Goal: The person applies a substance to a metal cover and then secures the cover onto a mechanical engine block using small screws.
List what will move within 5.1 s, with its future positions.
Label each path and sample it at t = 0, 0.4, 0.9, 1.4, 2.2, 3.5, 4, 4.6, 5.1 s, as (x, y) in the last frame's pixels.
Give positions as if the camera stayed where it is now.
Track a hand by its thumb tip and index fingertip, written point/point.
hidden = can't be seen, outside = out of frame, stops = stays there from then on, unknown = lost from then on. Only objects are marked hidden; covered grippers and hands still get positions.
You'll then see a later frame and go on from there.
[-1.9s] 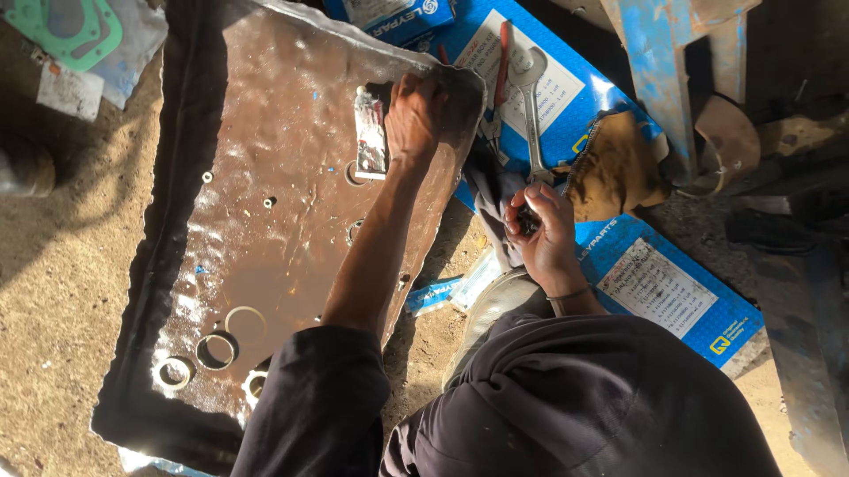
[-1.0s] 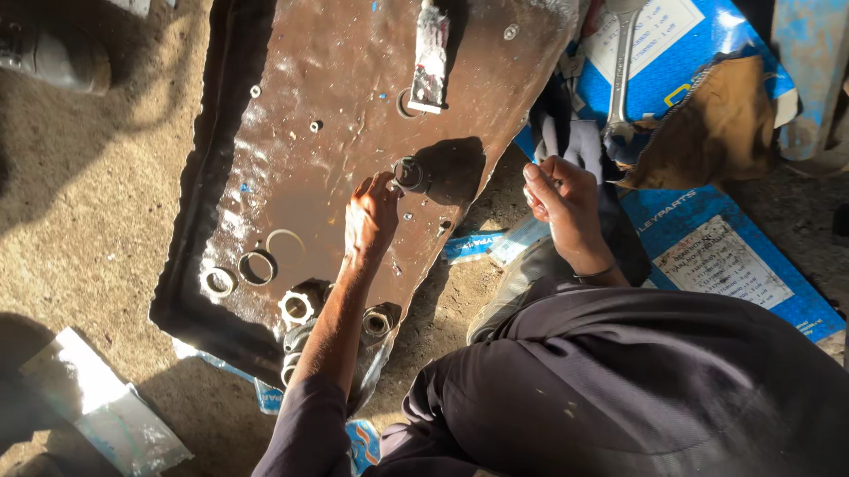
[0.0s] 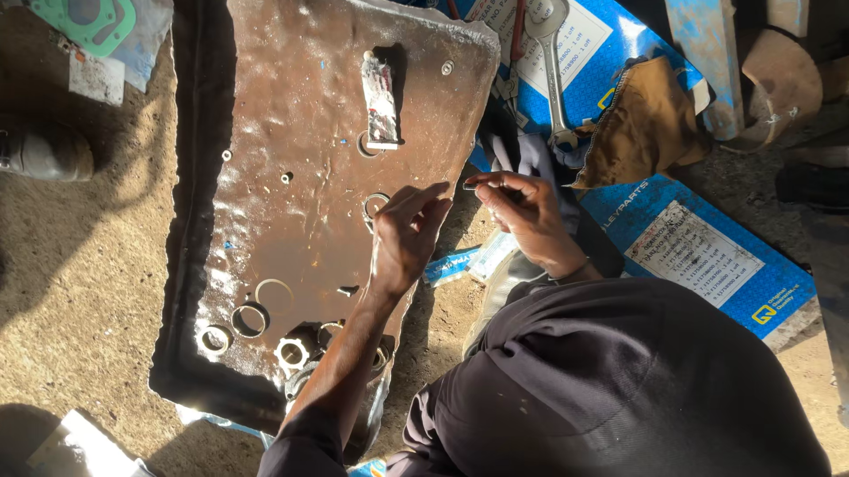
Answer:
left hand: (447, 204)/(446, 185) (454, 203)/(455, 193) (452, 207)/(452, 200) (451, 206)/(452, 198) (438, 186)/(440, 179) (452, 193)/(457, 187) (461, 202)/(468, 194) (436, 119)/(435, 115) (446, 69)/(436, 63)
right hand: (482, 194)/(471, 188) (474, 202)/(463, 197) (472, 207)/(460, 202) (473, 207)/(462, 201) (483, 196)/(476, 184) (476, 205)/(470, 185) (478, 207)/(473, 185) (521, 179)/(518, 181) (537, 186)/(527, 178)

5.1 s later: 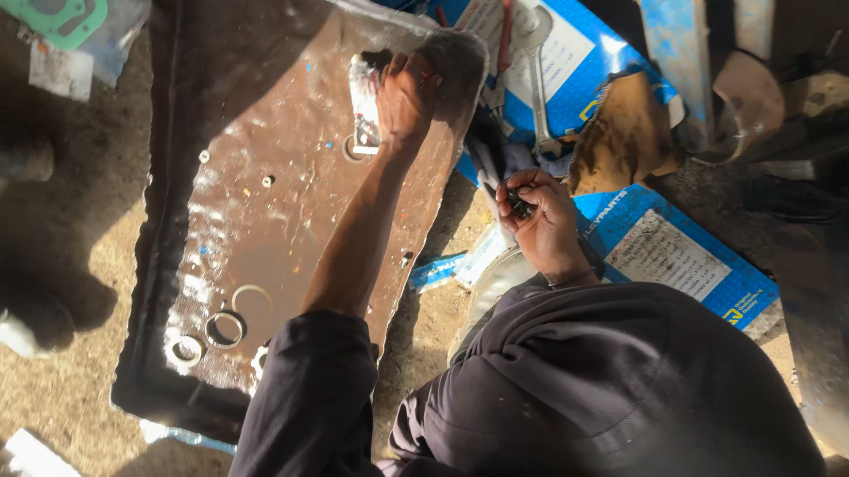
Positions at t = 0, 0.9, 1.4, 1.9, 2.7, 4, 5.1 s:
handful of small dark bolts: (520, 205) (506, 217) hidden hidden (498, 233) (539, 201) hidden
small dark fastener: (407, 256) (401, 257) (410, 241) (442, 217) (449, 234) hidden hidden
left hand: (437, 79)/(427, 72) (392, 259)/(393, 255) (406, 247)/(407, 241) (428, 220)/(432, 217) (452, 236)/(453, 225) (408, 81)/(404, 67) (352, 288)/(334, 287)
right hand: (525, 194)/(516, 187) (508, 189)/(500, 203) (463, 221)/(452, 216) (460, 224)/(452, 215) (467, 237)/(465, 224) (548, 192)/(540, 186) (470, 252)/(467, 250)

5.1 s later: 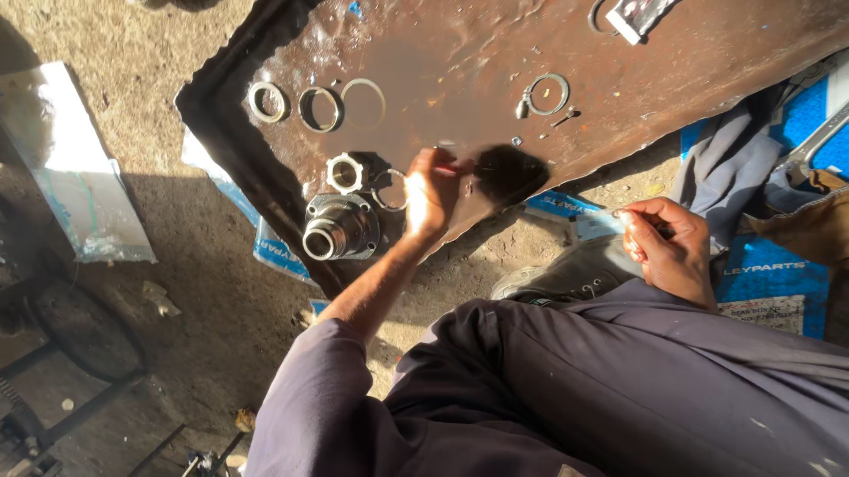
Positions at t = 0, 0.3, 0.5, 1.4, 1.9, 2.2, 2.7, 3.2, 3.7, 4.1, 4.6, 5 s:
short dark bolt: (446, 146) (444, 151) (452, 142) (506, 128) (642, 183) (646, 183) (639, 189) (652, 193) (652, 194) (642, 196) (647, 204) (664, 208)
left hand: (468, 169)/(454, 155) (451, 155)/(444, 147) (456, 147)/(456, 141) (496, 135)/(502, 129) (615, 190)/(620, 182) (624, 192)/(628, 183) (611, 189)/(617, 184) (592, 153)/(598, 157) (629, 199)/(623, 186) (628, 200)/(626, 196) (638, 211)/(630, 198) (656, 222)/(660, 201)
right hand: (625, 219)/(622, 214) (633, 218)/(631, 214) (631, 218)/(629, 215) (658, 209)/(654, 204) (649, 198)/(646, 198) (651, 187)/(648, 191) (646, 196)/(642, 198) (660, 200)/(658, 201) (647, 201)/(643, 201) (642, 214)/(644, 202) (651, 216)/(652, 202) (670, 215)/(664, 213)

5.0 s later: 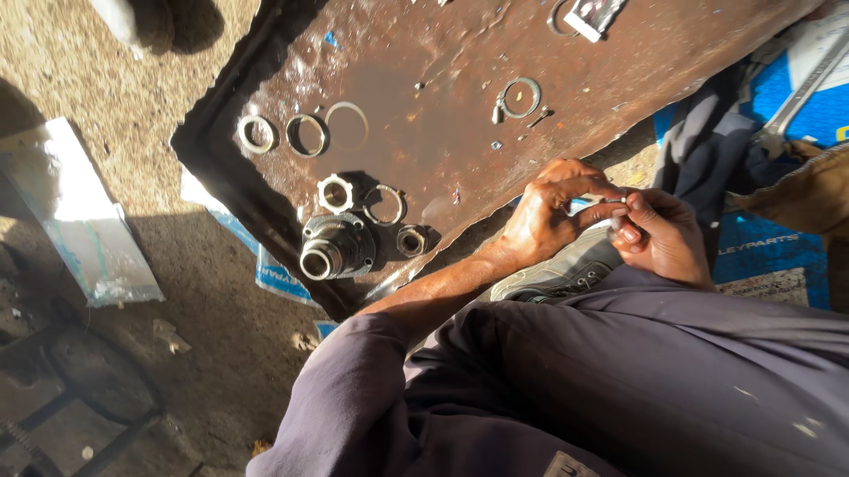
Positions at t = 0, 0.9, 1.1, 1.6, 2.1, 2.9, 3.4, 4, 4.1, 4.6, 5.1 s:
handful of small dark bolts: hidden hidden hidden (690, 203) (693, 199) hidden hidden outside outside outside outside
short dark bolt: (624, 200) (628, 189) (629, 195) (669, 171) (682, 170) hidden hidden outside outside outside outside
left hand: (618, 216)/(619, 195) (626, 203)/(624, 170) (620, 207)/(614, 177) (663, 147)/(706, 167) (676, 150)/(710, 172) (554, 102)/(556, 144) outside unknown
right hand: (639, 205)/(633, 204) (647, 203)/(642, 186) (642, 204)/(647, 193) (662, 182)/(683, 179) (663, 178)/(689, 181) outside outside outside outside outside outside

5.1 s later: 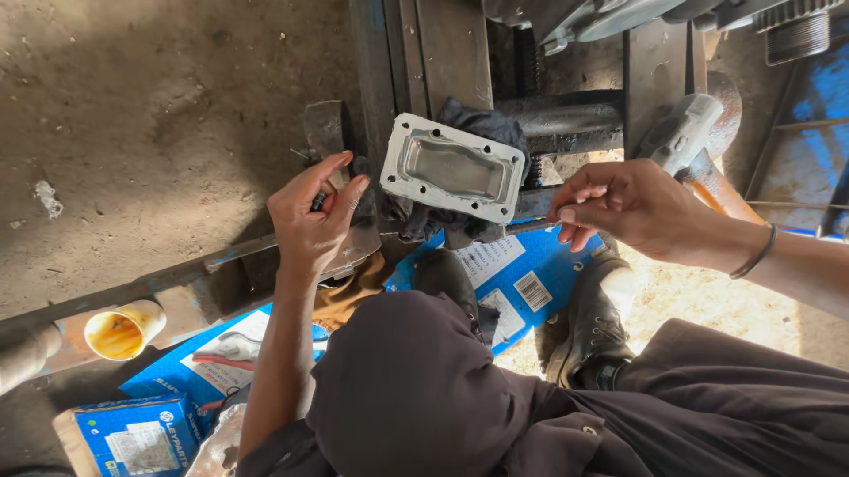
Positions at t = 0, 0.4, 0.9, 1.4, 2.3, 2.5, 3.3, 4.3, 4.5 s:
rectangular metal cover plate: (452, 168) (452, 168) (452, 168) (452, 168) (430, 181) (431, 171) (362, 162) (355, 145) (361, 147)
handful of small dark bolts: (320, 200) (325, 203) (325, 197) (325, 192) (347, 226) (333, 223) hidden hidden hidden
short dark bolt: (640, 184) (569, 203) (530, 186) (524, 187) (515, 188) (510, 189) (480, 195) (451, 177) (455, 179)
left hand: (363, 179)/(344, 153) (366, 178)/(350, 154) (360, 171)/(344, 161) (351, 166)/(351, 157) (326, 165)/(374, 173) (299, 166)/(369, 156) (327, 192)/(338, 143) (331, 186)/(359, 145) (333, 189)/(360, 145)
right hand: (564, 215)/(552, 212) (566, 215)/(562, 202) (525, 203)/(538, 184) (564, 144)/(558, 147) (521, 169)/(503, 186) (533, 154)/(510, 175) (497, 158)/(473, 197) (462, 196)/(453, 165) (466, 188)/(458, 148)

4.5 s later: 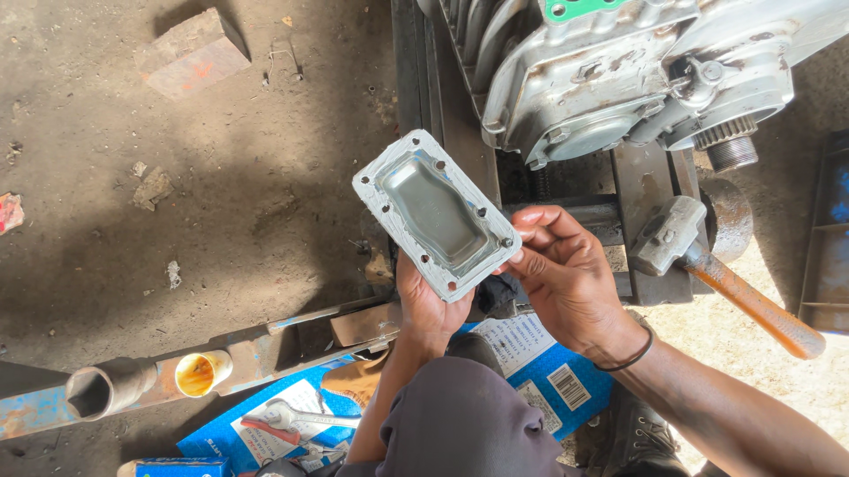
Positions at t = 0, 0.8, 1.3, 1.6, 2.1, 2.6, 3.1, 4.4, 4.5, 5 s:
rectangular metal cover plate: (436, 215) (439, 208) (453, 216) (463, 219) (467, 223) (538, 165) (630, 56) (634, 103) (618, 106) (522, 134)
handful of small dark bolts: hidden hidden hidden hidden hidden (471, 289) (467, 215) hidden hidden hidden
short dark bolt: (508, 242) (511, 208) (519, 219) (524, 221) (512, 217) (577, 126) hidden (653, 5) (634, 9) (545, 69)
left hand: (411, 235)/(438, 208) (408, 224)/(431, 213) (419, 232)/(440, 207) (424, 230)/(451, 212) (437, 231)/(456, 242) (474, 248)/(492, 264) (460, 189)/(485, 180) (508, 185)/(524, 161) (512, 185)/(527, 161) (491, 188)/(506, 171)
right hand: (516, 252)/(515, 219) (511, 244)/(533, 196) (525, 234)/(552, 210) (530, 237)/(549, 210) (517, 247)/(514, 213) (598, 176)/(591, 122) (688, 27)/outside (637, 69)/(675, 21) (619, 72)/(663, 12) (554, 119)/(562, 68)

